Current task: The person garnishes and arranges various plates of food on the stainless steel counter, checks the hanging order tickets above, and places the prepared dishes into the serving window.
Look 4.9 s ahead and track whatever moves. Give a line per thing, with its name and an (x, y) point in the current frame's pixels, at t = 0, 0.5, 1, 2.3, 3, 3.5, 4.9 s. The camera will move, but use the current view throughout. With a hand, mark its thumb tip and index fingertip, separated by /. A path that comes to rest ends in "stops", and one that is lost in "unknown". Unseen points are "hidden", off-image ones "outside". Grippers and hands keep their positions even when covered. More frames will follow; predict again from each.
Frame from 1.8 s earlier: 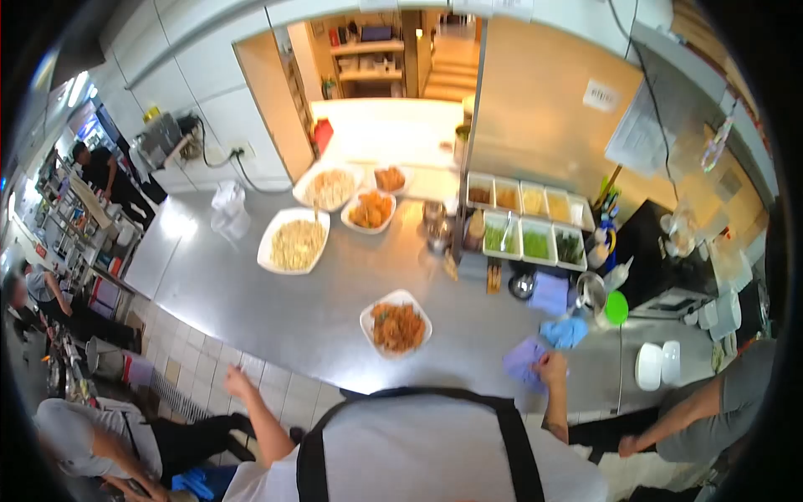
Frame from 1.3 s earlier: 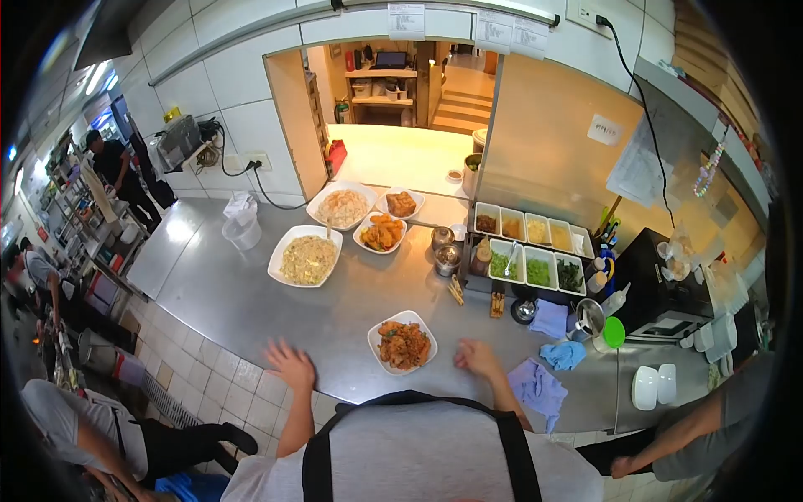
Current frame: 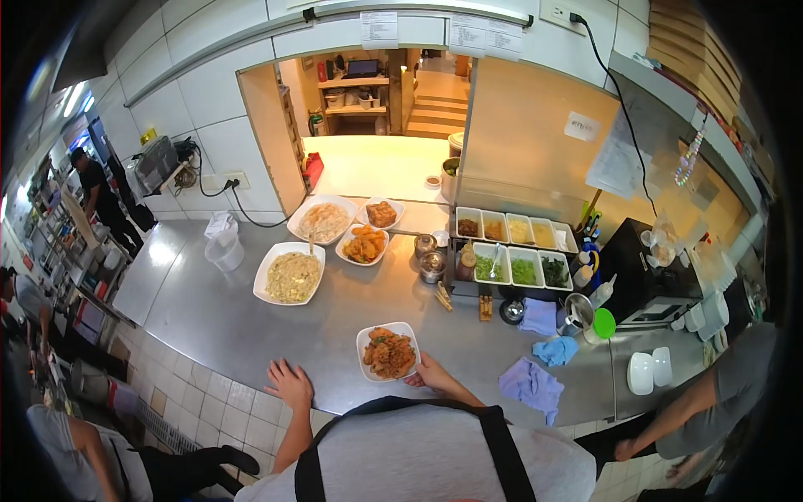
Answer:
white square plate of reddish stir-fry: (388, 353) (417, 353) (437, 349) (437, 349) (437, 349) (437, 349) (413, 346)
right hand: (414, 362)/(409, 357) (445, 363)/(440, 355) (457, 90)/(453, 67) (480, 154)/(488, 164) (518, 314)/(520, 313) (493, 320)/(495, 313) (446, 340)/(440, 344)

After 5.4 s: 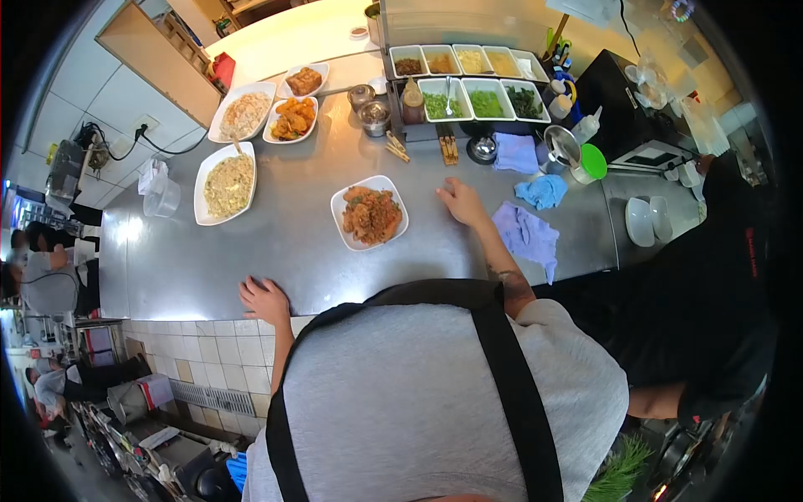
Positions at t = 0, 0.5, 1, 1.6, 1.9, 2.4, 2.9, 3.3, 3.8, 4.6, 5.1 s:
large white plate of egg fried rice: (226, 184) (226, 184) (226, 184) (226, 184) (226, 184) (228, 185) (223, 203) (228, 183) (239, 188) (222, 183) (226, 181)
wooden clothespin: (397, 152) (397, 152) (422, 181) (405, 168) (387, 179) stops
left hand: (264, 281)/(248, 279) (265, 281)/(248, 279) (263, 282)/(246, 280) (264, 280)/(247, 278) (224, 255)/(213, 257) (198, 209)/(201, 216) (242, 227)/(246, 225) (237, 209)/(239, 205) (264, 196)/(263, 194) (223, 211)/(226, 212) (204, 206)/(214, 189)
right hand: (439, 191)/(448, 181) (407, 161)/(410, 154) (429, 184)/(429, 174) (408, 161)/(413, 155) (389, 168)/(395, 159) (442, 200)/(442, 199) (439, 196)/(442, 198) (441, 196)/(443, 198) (440, 198)/(441, 200) (435, 199)/(433, 201) (405, 215)/(398, 215)

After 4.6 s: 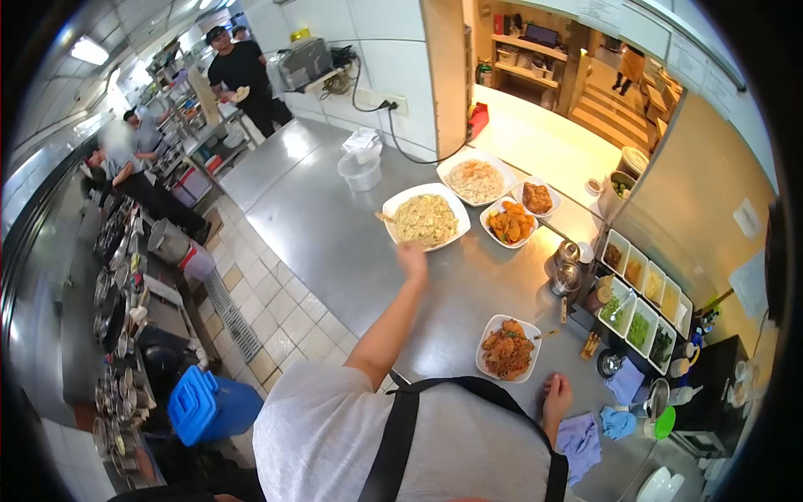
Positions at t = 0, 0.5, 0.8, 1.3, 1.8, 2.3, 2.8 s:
white square plate of reddish stir-fry: (508, 349) (509, 351) (509, 350) (542, 364) (551, 365) stops
small white bowl of fries: (240, 94) (240, 94) (240, 94) (240, 94) (240, 94) (240, 94) (271, 193)
left hand: (411, 242)/(412, 245) (399, 222)/(415, 216) (405, 230)/(417, 232) (420, 310)/(404, 288) (405, 306)/(391, 289) (317, 245)/(323, 245) (316, 222)/(323, 222)
right hand: (556, 376)/(552, 375) (533, 373)/(527, 368) (532, 373)/(527, 366) (556, 392)/(552, 386) (566, 401)/(560, 392) (525, 405)/(526, 397) (490, 394)/(492, 393)

